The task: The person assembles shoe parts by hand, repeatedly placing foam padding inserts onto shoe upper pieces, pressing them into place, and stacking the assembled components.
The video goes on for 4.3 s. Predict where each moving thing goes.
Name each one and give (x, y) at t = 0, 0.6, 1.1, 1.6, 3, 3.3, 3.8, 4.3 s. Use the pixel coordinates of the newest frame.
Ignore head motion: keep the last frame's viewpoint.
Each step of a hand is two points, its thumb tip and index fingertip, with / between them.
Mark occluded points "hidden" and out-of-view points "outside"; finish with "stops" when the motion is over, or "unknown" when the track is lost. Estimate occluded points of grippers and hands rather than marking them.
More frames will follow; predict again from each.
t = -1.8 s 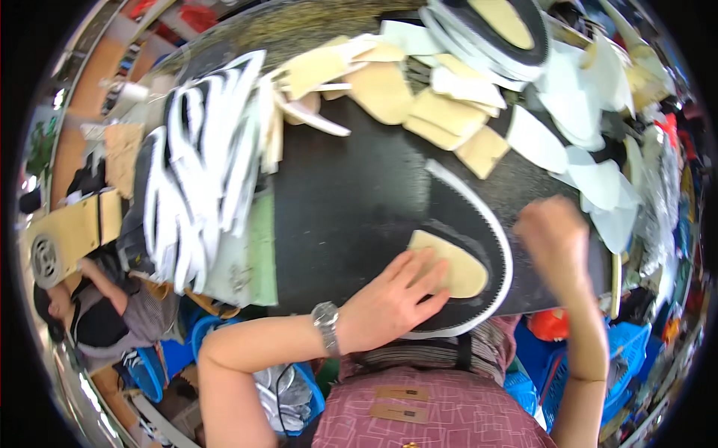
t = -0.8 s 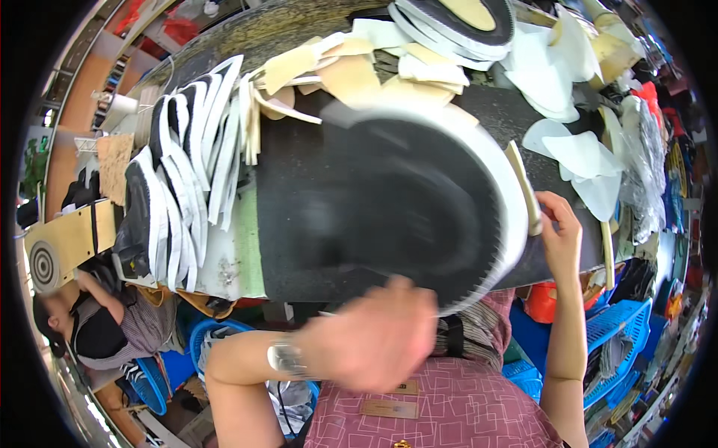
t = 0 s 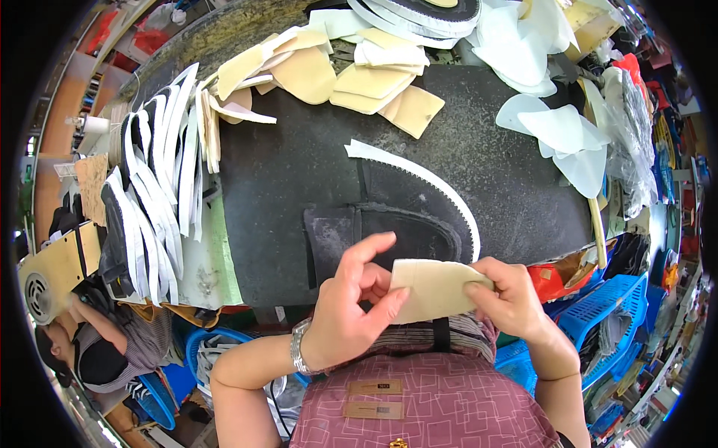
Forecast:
black shoe upper with white trim: (398, 218) (398, 218) (398, 218) (394, 202) (369, 175) stops
beige foam pad: (438, 290) (437, 337) (414, 252) (407, 242) (415, 239) hidden hidden hidden
black shoe upper with white trim: (116, 237) (116, 237) (116, 237) (116, 237) (76, 256) (394, 251) (414, 297) (409, 209)
beige foam pad: hidden hidden hidden hidden (485, 117) (481, 112) (478, 238) (416, 252)
left hand: (402, 303)/(383, 240) (396, 340)/(405, 311) (368, 251)/(346, 192) (380, 264)/(396, 234) (78, 282)/(85, 288) (413, 315)/(429, 290) (437, 241)/(436, 173) (371, 250)/(363, 183)
right hand: (470, 290)/(464, 281) (519, 299)/(521, 274) (453, 246)/(452, 243) (434, 240)/(448, 239) (499, 139)/(501, 134) (496, 131)/(497, 121) (504, 238)/(502, 206) (455, 267)/(468, 237)

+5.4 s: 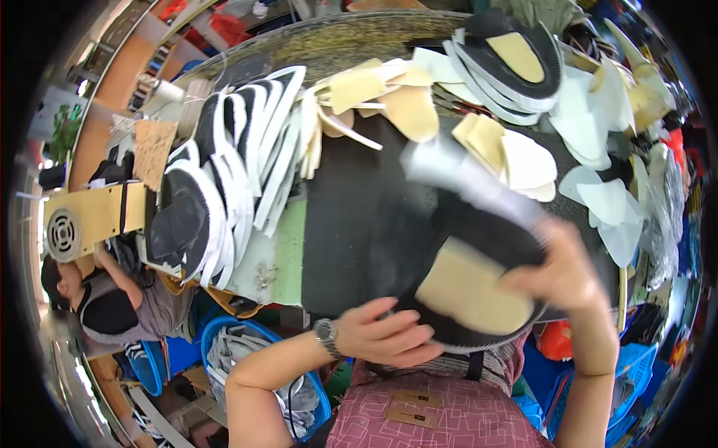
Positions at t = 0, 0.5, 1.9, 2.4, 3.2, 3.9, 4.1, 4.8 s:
black shoe upper with white trim: (466, 246) (525, 70) stops
beige foam pad: (473, 288) (539, 62) stops
black shoe upper with white trim: (185, 218) (185, 218) (185, 218) (167, 216) (465, 258) (458, 250) stops
beige foam pad: hidden hidden (578, 117) (543, 239) (457, 306) (447, 287) (444, 282) (441, 283)
left hand: (414, 338)/(435, 338) (434, 95)/(437, 83) (467, 197)/(465, 172) (167, 240)/(165, 236) (430, 305)/(417, 244) (414, 284)/(427, 249) (419, 323)/(451, 305) (408, 337)/(449, 290)
right hand: (501, 277)/(500, 215) (564, 67)/(583, 43) (620, 133)/(600, 128) (568, 261)/(563, 236) (475, 333)/(484, 317) (472, 296)/(481, 280) (475, 291)/(478, 281) (458, 285)/(466, 280)

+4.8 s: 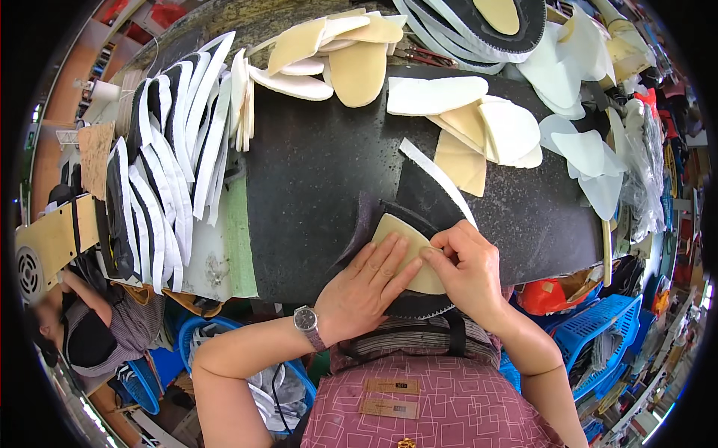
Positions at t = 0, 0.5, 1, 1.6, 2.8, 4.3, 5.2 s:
black shoe upper with white trim: (417, 211) (415, 213) (409, 147) stops
beige foam pad: (406, 252) (419, 248) (435, 236) hidden hidden hidden hidden
black shoe upper with white trim: (119, 213) (119, 213) (113, 210) (413, 211) (430, 212) (423, 171) (423, 171)
beige foam pad: (435, 95) (435, 95) (526, 57) (571, 164) (436, 251) hidden hidden
black shoe upper with white trim: hidden hidden hidden (125, 227) (125, 227) (443, 255) (445, 229)
beige foam pad: hidden hidden hidden hidden hidden (575, 208) (450, 270)
left hand: (379, 314)/(417, 259) (387, 304)/(432, 258) (139, 214)/(103, 196) (410, 337)/(429, 313) (418, 285)/(444, 261) (441, 327)/(451, 302) (410, 273)/(428, 247)
right hand: (426, 252)/(434, 246) (447, 219)/(458, 202) (543, 95)/(548, 73) (581, 198)/(578, 183) (461, 260)/(474, 241) (581, 231)/(583, 211) (469, 276)/(485, 256)

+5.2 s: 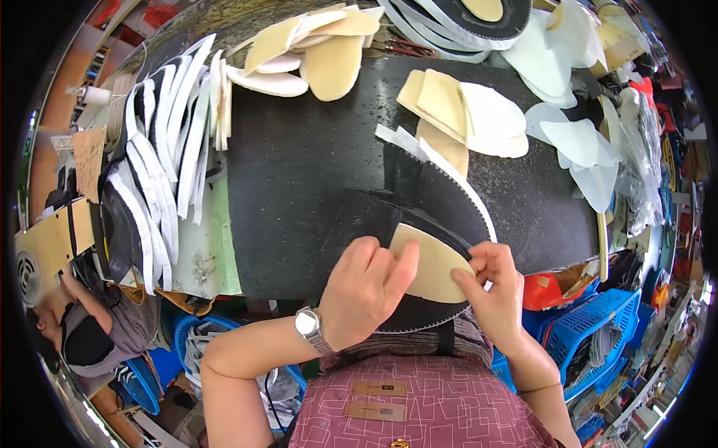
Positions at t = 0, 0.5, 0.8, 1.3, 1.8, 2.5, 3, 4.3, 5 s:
black shoe upper with white trim: (426, 224) (426, 231) (418, 225) (420, 229) (434, 228) (491, 3) (483, 10) stops
beige foam pad: (432, 267) (438, 265) (413, 258) (421, 260) (441, 263) outside (490, 0) stops
black shoe upper with white trim: (123, 230) (123, 230) (123, 230) (123, 230) (123, 230) (126, 211) (218, 214) (430, 211) (486, 215)
beige foam pad: (494, 118) (494, 118) (494, 118) (494, 118) (494, 118) (494, 118) (501, 122) (434, 251) (448, 243)
left hand: (392, 270)/(409, 243) (403, 286)/(434, 263) (391, 305)/(408, 295) (394, 299)/(416, 283) (415, 286)/(429, 257) (150, 224)/(110, 202) (227, 281)/(209, 255) (386, 262)/(370, 207) (379, 276)/(401, 246)
right hand: (456, 273)/(472, 252) (468, 242)/(490, 214) (422, 252)/(424, 218) (428, 251)/(432, 239) (471, 227)/(484, 189) (529, 2)/(521, 4) (511, 127)/(520, 90) (462, 254)/(476, 242) (514, 168)/(513, 135)

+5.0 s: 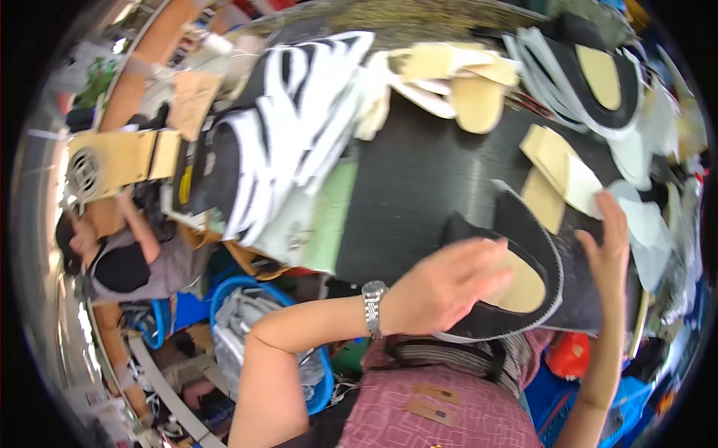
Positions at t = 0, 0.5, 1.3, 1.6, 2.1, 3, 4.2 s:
beige foam pad: (518, 282) (503, 272) hidden hidden hidden hidden hidden
black shoe upper with white trim: (224, 174) (223, 164) (507, 255) (507, 255) (502, 251) (499, 191) (499, 191)
beige foam pad: (583, 188) (624, 171) (507, 322) (495, 292) (493, 287) (485, 281) hidden
black shoe upper with white trim: hidden hidden hidden hidden hidden (247, 97) (497, 268)
left hand: (472, 287)/(501, 266) (239, 189)/(232, 175) (490, 339)/(487, 268) (461, 280)/(455, 217) (457, 273)/(473, 227) (250, 82)/(249, 74) (460, 328)/(481, 309)
right hand: (589, 230)/(595, 202) (626, 201)/(629, 190) (536, 339)/(536, 323) (524, 308)/(540, 287) (520, 301)/(538, 281) (600, 220)/(599, 200) (605, 220)/(610, 204)

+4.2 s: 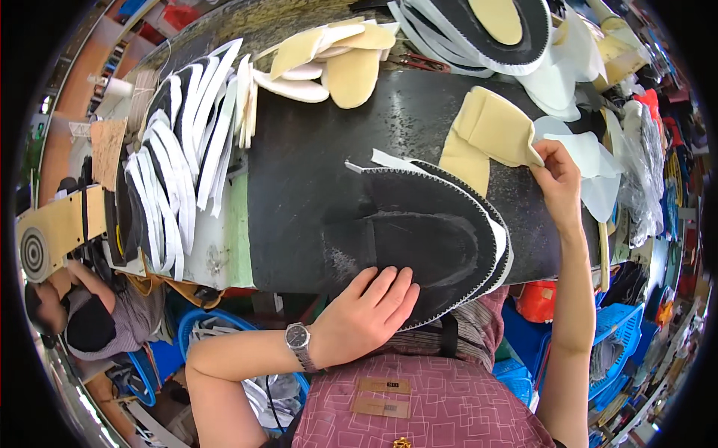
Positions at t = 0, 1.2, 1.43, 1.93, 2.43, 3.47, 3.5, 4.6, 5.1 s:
black shoe upper with white trim: (393, 161) (393, 161) (393, 161) (393, 161) (374, 181) hidden hidden hidden hidden
black shoe upper with white trim: (421, 241) (429, 222) (424, 226) (431, 229) (417, 242) (481, 11) stops
beige foam pad: (499, 129) (434, 255) (428, 257) (427, 253) (422, 262) (491, 2) stops
black shoe upper with white trim: hidden hidden hidden hidden (125, 223) (406, 213) (407, 224) (422, 204) (412, 209)
beige foam pad: hidden (487, 120) (487, 120) (487, 120) (487, 120) (500, 128) (492, 125) (424, 240) (419, 236)
beige foam pad: hidden (473, 137) (473, 137) (473, 137) (473, 137) (473, 137) (473, 137) (473, 137) (483, 122)
left hand: (395, 312)/(410, 289) (406, 332)/(399, 275) (406, 329)/(396, 267) (408, 316)/(420, 271) (398, 317)/(403, 280) (373, 291)/(370, 262) (416, 299)/(420, 269) (380, 245)/(391, 205) (221, 218)/(208, 193)
right hand: (534, 162)/(536, 144) (463, 255)/(465, 250) (456, 251)/(459, 246) (464, 222)/(481, 193) (449, 265)/(444, 205) (509, 154)/(520, 132) (509, 158)/(519, 136) (445, 241)/(453, 222) (518, 158)/(524, 140)

